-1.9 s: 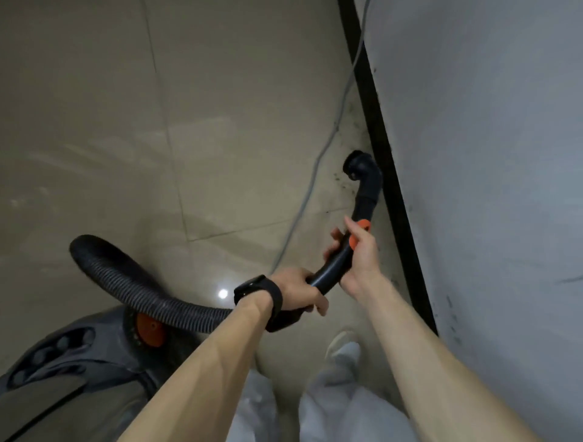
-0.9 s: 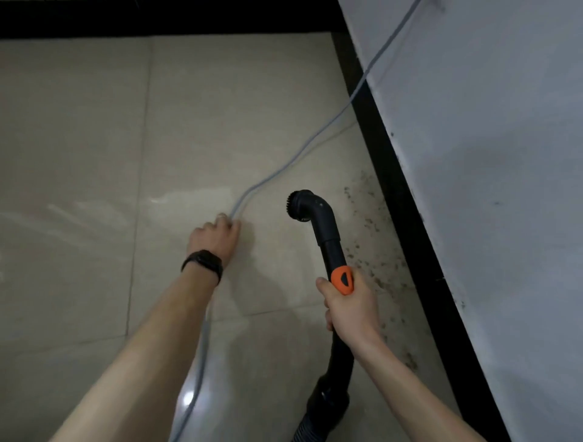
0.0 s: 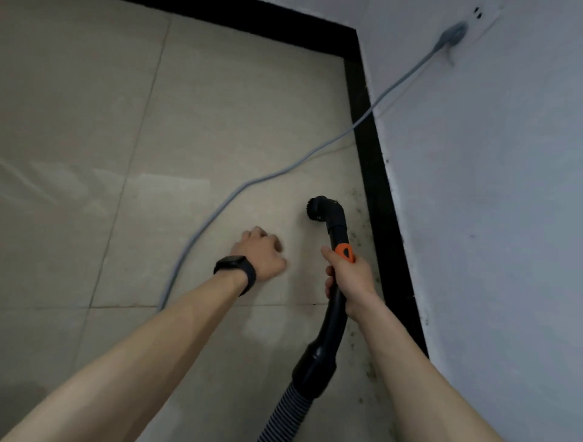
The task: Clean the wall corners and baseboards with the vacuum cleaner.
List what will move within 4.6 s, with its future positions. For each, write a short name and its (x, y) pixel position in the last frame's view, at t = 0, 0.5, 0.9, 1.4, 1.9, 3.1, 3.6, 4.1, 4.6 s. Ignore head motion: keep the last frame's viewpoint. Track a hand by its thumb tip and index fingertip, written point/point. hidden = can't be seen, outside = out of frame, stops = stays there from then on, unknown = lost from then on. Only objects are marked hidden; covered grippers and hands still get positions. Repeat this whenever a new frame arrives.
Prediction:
black vacuum wand with orange collar, brush nozzle and hose: (343, 257) (341, 257) (331, 237) (338, 229) (342, 213) (292, 252) (328, 258) (346, 244) (347, 234)
left hand: (282, 261)/(280, 249) (324, 341)/(319, 325) (293, 286)/(285, 275) (291, 267)/(290, 258) (300, 256)/(296, 251) (238, 309)/(234, 302) (274, 307)/(269, 303) (296, 292)/(292, 288) (307, 280)/(302, 275)
right hand: (322, 251)/(328, 258) (321, 249)/(326, 260) (315, 224)/(313, 237) (324, 216)/(321, 228) (325, 205)/(324, 215) (265, 245)/(268, 250) (301, 249)/(303, 255) (321, 240)/(322, 243) (328, 229)/(328, 234)

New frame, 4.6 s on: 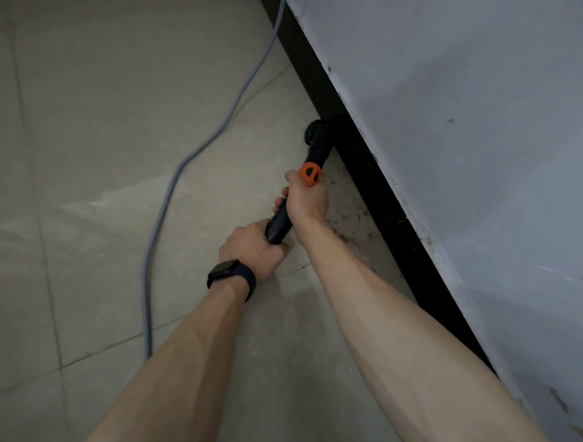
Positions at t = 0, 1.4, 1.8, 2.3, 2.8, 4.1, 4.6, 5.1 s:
black vacuum wand with orange collar, brush nozzle and hose: (309, 176) (265, 230) (269, 269) (300, 240) (311, 220) (269, 150) (283, 185) (289, 199)
left hand: (282, 246)/(276, 243) (239, 315)/(236, 306) (231, 350)/(225, 332) (260, 309)/(254, 300) (269, 284)/(266, 276) (283, 226)/(275, 227) (285, 270)/(278, 271) (283, 285)/(277, 287)
right hand: (286, 179)/(289, 185) (237, 232)/(244, 239) (242, 274)/(248, 276) (271, 248)/(275, 252) (283, 225)/(287, 228) (256, 161)/(285, 151) (270, 192)/(296, 187) (272, 206)/(297, 202)

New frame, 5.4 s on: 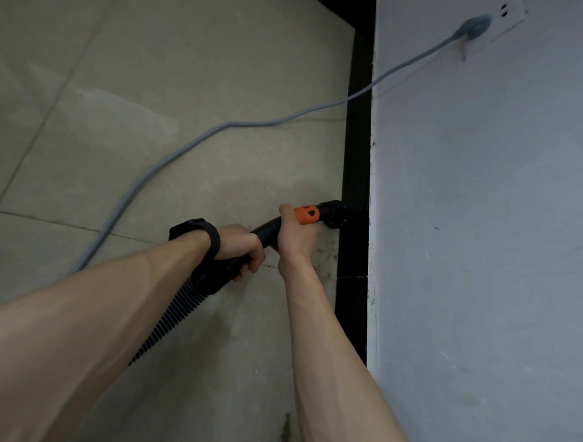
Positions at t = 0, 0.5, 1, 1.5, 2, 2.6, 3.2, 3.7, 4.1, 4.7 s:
black vacuum wand with orange collar, brush nozzle and hose: (304, 215) (283, 229) (270, 299) (248, 345) (265, 319) (298, 295) (314, 265) (296, 239) (298, 253) (269, 289)
left hand: (254, 270)/(250, 268) (213, 285)/(211, 277) (210, 371)/(204, 350) outside/(166, 411) (191, 388)/(189, 361) (231, 345)/(230, 321) (253, 311)/(252, 298) (242, 300)/(242, 289) (237, 306)/(247, 290) (191, 328)/(193, 306)
right hand: (280, 210)/(291, 220) (253, 223)/(257, 225) (257, 278)/(260, 286) (236, 317)/(239, 332) (244, 301)/(253, 309) (277, 278)/(283, 285) (297, 249)/(296, 259) (272, 233)/(293, 241) (273, 245)/(290, 249) (250, 271)/(258, 276)

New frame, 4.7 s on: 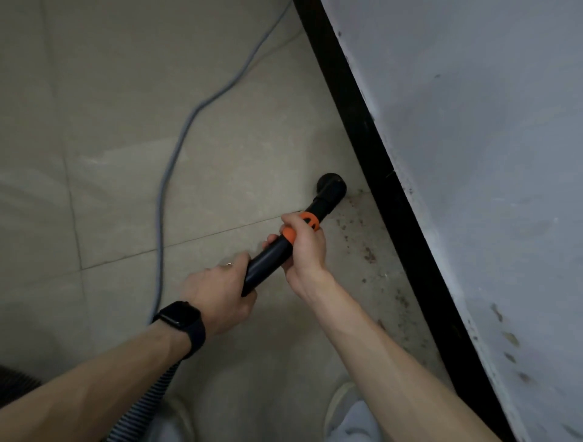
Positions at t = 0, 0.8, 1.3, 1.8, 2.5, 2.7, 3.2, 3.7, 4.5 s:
black vacuum wand with orange collar, brush nozzle and hose: (301, 227) (289, 275) (314, 259) (328, 239) (310, 198) (310, 217) (291, 240) (265, 274) (294, 231)
left hand: (253, 286)/(245, 269) (235, 322)/(230, 301) (264, 296)/(262, 276) (281, 274)/(276, 258) (284, 267)/(282, 256) (274, 280)/(276, 266) (241, 293)/(236, 275) (216, 331)/(214, 315) (251, 291)/(253, 273)
right hand: (276, 221)/(287, 222) (268, 268)/(275, 268) (297, 246)/(302, 249) (311, 226)/(318, 230) (296, 189)/(302, 198) (298, 209)/(302, 215) (275, 225)/(281, 233) (254, 257)/(259, 266) (287, 213)/(292, 227)

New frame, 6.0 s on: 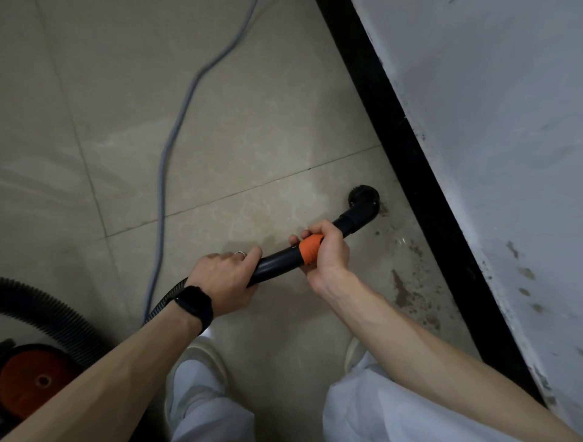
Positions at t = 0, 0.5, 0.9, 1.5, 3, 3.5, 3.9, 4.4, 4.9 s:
black vacuum wand with orange collar, brush nozzle and hose: (312, 247) (343, 235) (343, 220) (320, 156) (309, 244) (341, 212) (326, 220) (311, 263) (343, 260)
left hand: (259, 274)/(254, 259) (287, 256)/(285, 240) (293, 246)/(292, 238) (294, 212)/(291, 198) (276, 310)/(266, 302) (315, 261)/(305, 253) (290, 262)/(278, 253) (260, 292)/(250, 274) (291, 280)/(283, 265)
right hand: (305, 231)/(308, 232) (335, 219)/(336, 219) (335, 203)/(341, 205) (309, 140)/(318, 150) (300, 222)/(305, 226) (338, 186)/(344, 196) (326, 198)/(331, 204) (313, 241)/(313, 244) (344, 238)/(345, 241)

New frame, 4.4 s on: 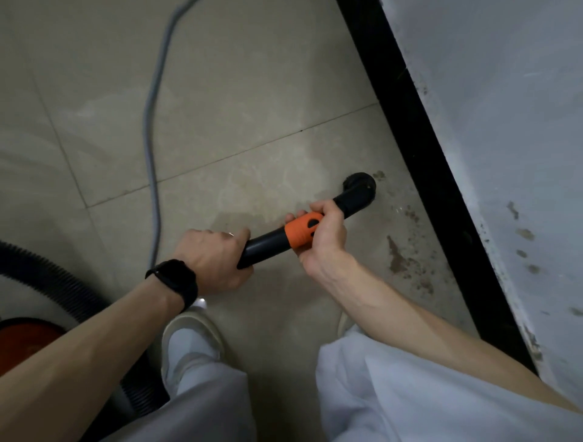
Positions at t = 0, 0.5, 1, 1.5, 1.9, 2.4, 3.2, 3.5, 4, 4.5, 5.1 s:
black vacuum wand with orange collar, brush nozzle and hose: (303, 230) (337, 226) (355, 221) (335, 170) (348, 203) (344, 203) (308, 140) (263, 180) (274, 238) (277, 264) (302, 228)
left hand: (251, 261)/(239, 243) (283, 248)/(274, 233) (300, 234)/(295, 220) (288, 201)/(277, 187) (293, 219)/(285, 202) (274, 203)/(278, 196) (273, 189)/(266, 181) (228, 230)/(220, 222) (222, 269)/(214, 258) (218, 287)/(212, 274) (249, 252)/(239, 240)
right hand: (305, 208)/(305, 210) (337, 203)/(339, 206) (358, 197)/(358, 202) (335, 149)/(336, 151) (348, 181)/(350, 183) (350, 185)/(353, 187) (308, 116)/(311, 124) (271, 156)/(271, 166) (283, 217)/(283, 221) (289, 247)/(284, 257) (311, 208)/(309, 215)

